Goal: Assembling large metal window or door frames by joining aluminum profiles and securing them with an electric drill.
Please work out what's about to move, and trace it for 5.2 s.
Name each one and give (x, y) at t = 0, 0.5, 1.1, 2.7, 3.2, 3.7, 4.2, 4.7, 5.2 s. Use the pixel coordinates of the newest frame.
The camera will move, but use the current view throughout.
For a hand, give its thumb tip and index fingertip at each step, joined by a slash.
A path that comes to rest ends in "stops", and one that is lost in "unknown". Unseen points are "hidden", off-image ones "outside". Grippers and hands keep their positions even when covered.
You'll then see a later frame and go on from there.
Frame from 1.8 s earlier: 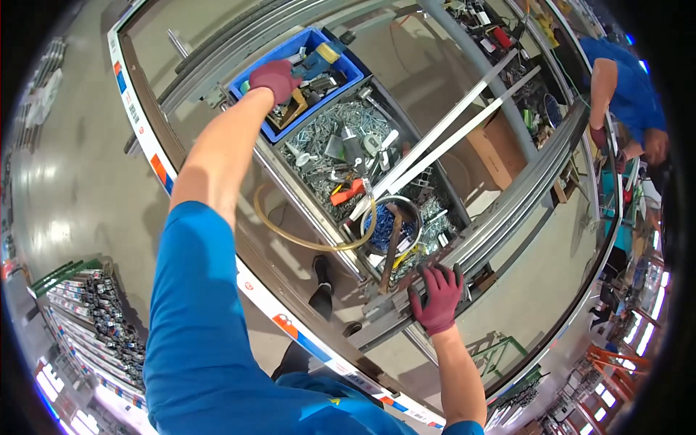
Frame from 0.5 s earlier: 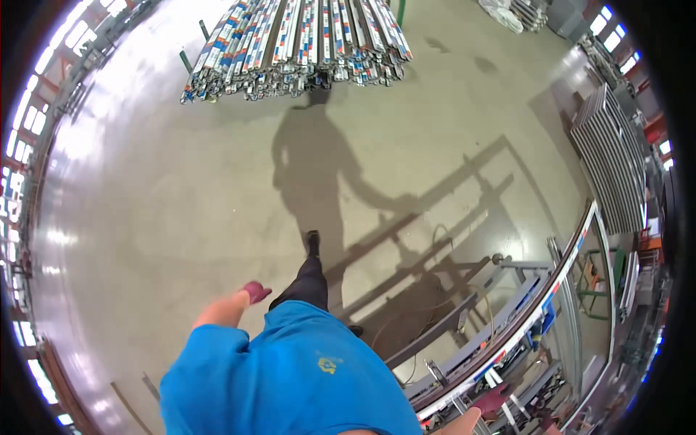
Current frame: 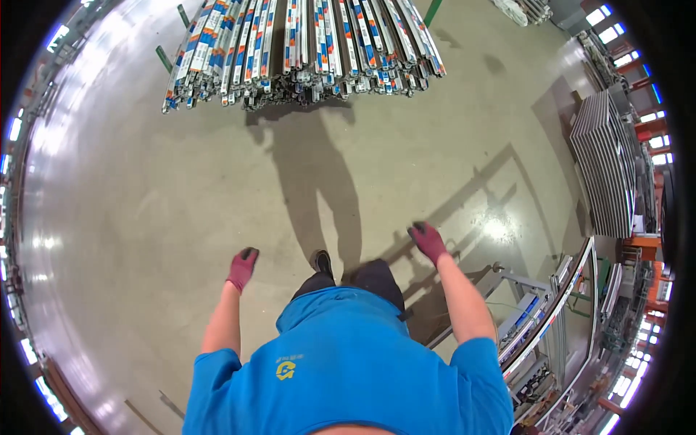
long aluminum profile with printed film: hidden (368, 38) (358, 21) (389, 10) outside (475, 70) (467, 214) (499, 365) outside
left hand: (255, 254)/(255, 254) (261, 310)/(260, 316) (261, 129)/(252, 130) (261, 108)/(257, 107) (399, 4)/outside (454, 87)/(464, 90) (426, 108)/(436, 135) (483, 330)/(485, 322) (485, 375)/(492, 376)
right hand: (409, 230)/(415, 223) (362, 77)/(380, 78) (368, 89)/(383, 87) (399, 45)/(402, 50) (436, 44)/(448, 45) (454, 137)/(466, 140) (468, 231)/(474, 209) (475, 305)/(479, 308) (482, 422)/(481, 420)

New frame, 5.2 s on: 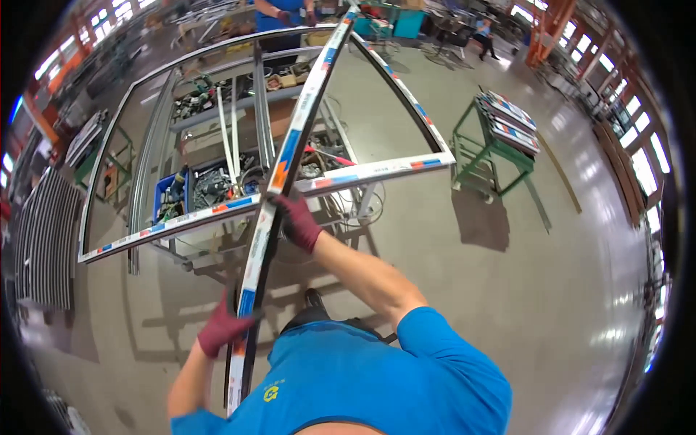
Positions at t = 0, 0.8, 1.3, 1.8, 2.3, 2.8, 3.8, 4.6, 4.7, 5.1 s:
long aluminum profile with printed film: (278, 190) (297, 75) (300, 72) (292, 69) (287, 92) (284, 111) (284, 115) (293, 126) (292, 131) (300, 143)
left hand: (259, 318)/(244, 284) (307, 173)/(293, 169) (296, 181)/(298, 186) (276, 213)/(269, 204) (295, 129)/(296, 140) (287, 135)/(288, 146) (292, 137)/(293, 151) (298, 148)/(293, 160) (300, 155)/(298, 165) (310, 178)/(310, 183)
right hand: (268, 196)/(267, 191) (288, 111)/(282, 116) (299, 121)/(296, 127) (294, 104)/(286, 112) (305, 145)/(302, 152) (310, 178)/(310, 165) (303, 156)/(299, 144) (331, 128)/(331, 129) (346, 142)/(348, 142) (362, 167)/(365, 164)

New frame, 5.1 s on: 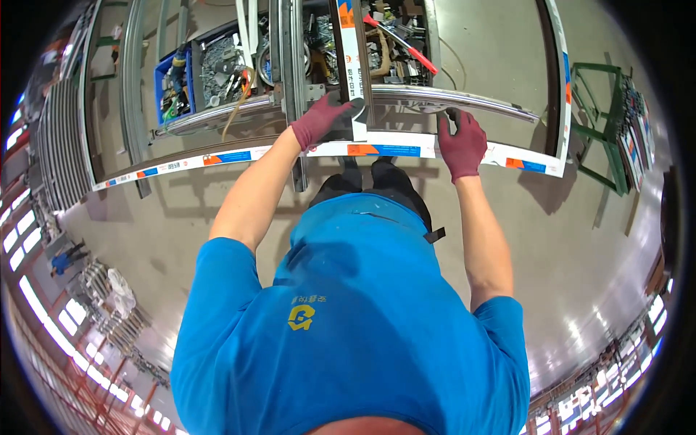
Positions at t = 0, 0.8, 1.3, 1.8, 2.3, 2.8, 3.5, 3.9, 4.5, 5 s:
long aluminum profile with printed film: (349, 49) (347, 13) (358, 12) stops
pneumatic screwdriver with hose: (239, 60) (239, 60) (235, 69) (224, 78) (254, 122) (275, 174) (310, 254) (344, 308) (360, 265) (341, 270)
left hand: (356, 104)/(357, 103) (360, 119)/(351, 102) (249, 73)/(246, 70) (234, 87)/(238, 84) (242, 137)/(251, 123) (252, 100)/(254, 96) (277, 71)/(279, 68) (269, 66)/(269, 64) (297, 158)/(312, 151) (318, 200)/(329, 201)
right hand: (443, 119)/(451, 113) (466, 141)/(479, 135) (354, 247)/(357, 243) (314, 230)/(318, 225) (267, 151)/(267, 139) (252, 180)/(259, 167) (331, 270)/(330, 259) (349, 339)/(375, 321) (354, 283)/(392, 260) (338, 286)/(358, 259)

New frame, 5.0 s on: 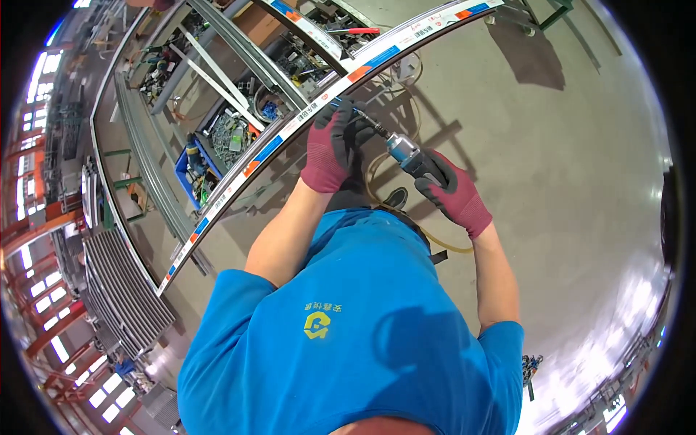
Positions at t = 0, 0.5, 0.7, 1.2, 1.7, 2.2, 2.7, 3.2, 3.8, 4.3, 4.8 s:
long aluminum profile with printed film: (296, 20) (296, 20) (296, 20) (287, 13) (281, 13) (291, 12) (294, 13) (301, 13) stops
pneumatic screwdriver with hose: (411, 158) (425, 150) (432, 141) (411, 139) (399, 132) (399, 132) (391, 128) (387, 119) (409, 136) (418, 152) (400, 145)
blue screw: (350, 107) (369, 87) (385, 80) (369, 92) (363, 85) (366, 84) (361, 84) hidden hidden hidden hidden
left hand: (344, 103)/(356, 106) (373, 96)/(376, 94) (356, 103)/(354, 85) (331, 45)/(334, 60) (322, 47)/(321, 56) (329, 43)/(330, 54) (331, 45)/(329, 58) (336, 45)/(335, 60) (340, 67)/(332, 77) (345, 74)/(340, 80) (327, 70)/(331, 62)
right hand: (424, 184)/(424, 153) (424, 175)/(439, 140) (430, 163)/(442, 136) (412, 158)/(421, 137) (401, 154)/(410, 130) (399, 151)/(409, 131) (392, 149)/(403, 126) (386, 137)/(400, 117) (407, 151)/(418, 139) (416, 170)/(426, 157) (400, 164)/(410, 148)

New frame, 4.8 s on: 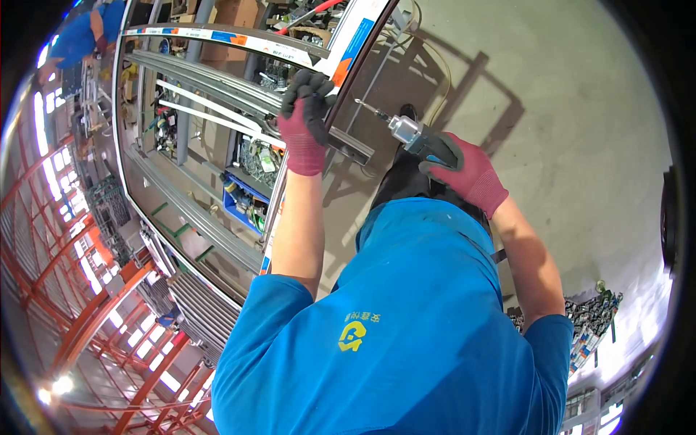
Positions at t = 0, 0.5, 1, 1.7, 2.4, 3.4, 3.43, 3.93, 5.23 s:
pneumatic screwdriver with hose: (422, 141) (414, 140) (425, 131) (424, 115) (428, 111) (408, 98) (408, 96) (430, 137) (297, 193)
blue screw: hidden (347, 100) (373, 92) (369, 84) (362, 79) hidden hidden hidden hidden
left hand: (301, 88)/(303, 73) (341, 94)/(342, 80) (375, 87)/(381, 80) (372, 83)/(377, 75) (305, 87)/(307, 92) (307, 78)/(307, 83) (308, 76)/(308, 81) (324, 66)/(319, 71) (298, 171)/(297, 164)
right hand: (429, 168)/(435, 138) (425, 171)/(432, 135) (428, 156)/(445, 126) (433, 137)/(444, 106) (437, 131)/(444, 101) (414, 121)/(426, 88) (414, 120)/(427, 87) (435, 158)/(441, 136) (316, 52)/(324, 49)

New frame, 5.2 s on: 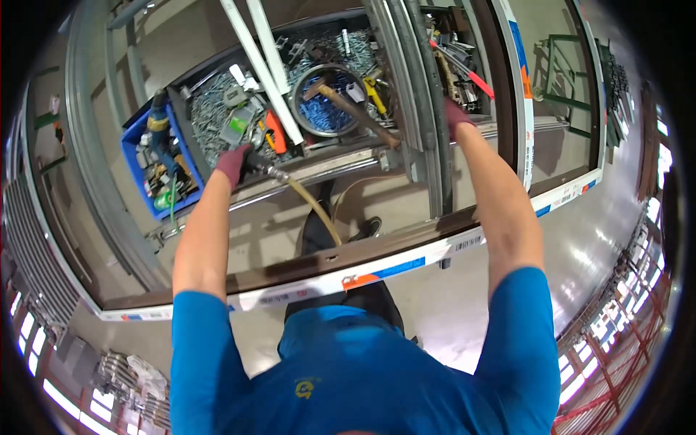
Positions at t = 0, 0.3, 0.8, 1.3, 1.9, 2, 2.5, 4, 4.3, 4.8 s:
pneumatic screwdriver with hose: (256, 164) (274, 148) hidden hidden hidden hidden hidden hidden hidden hidden
metal-handled mallet: hidden hidden (525, 177) (479, 212) (459, 211) (460, 217) (470, 256) (567, 261) (593, 225) (587, 241)
short white strip with red writing: (565, 188) (565, 188) (565, 188) (565, 188) (565, 188) (565, 188) (565, 188) (575, 210) (579, 197) (614, 161)
left hand: (278, 143)/(282, 134) (280, 155)/(266, 148) (394, 208)/(390, 179) (510, 210)/(497, 198) (499, 204)/(481, 200) (495, 205)/(483, 194) (509, 211)/(495, 199) (564, 217)/(538, 200) (559, 199)/(533, 182) (582, 200)/(561, 179)
right hand: (465, 113)/(463, 113) (449, 115)/(452, 113) (521, 242)/(518, 224) (472, 229)/(464, 237) (454, 231)/(445, 237) (463, 232)/(455, 240) (470, 265)/(465, 276) (553, 280)/(550, 278) (580, 253)/(581, 251) (569, 265)/(567, 256)

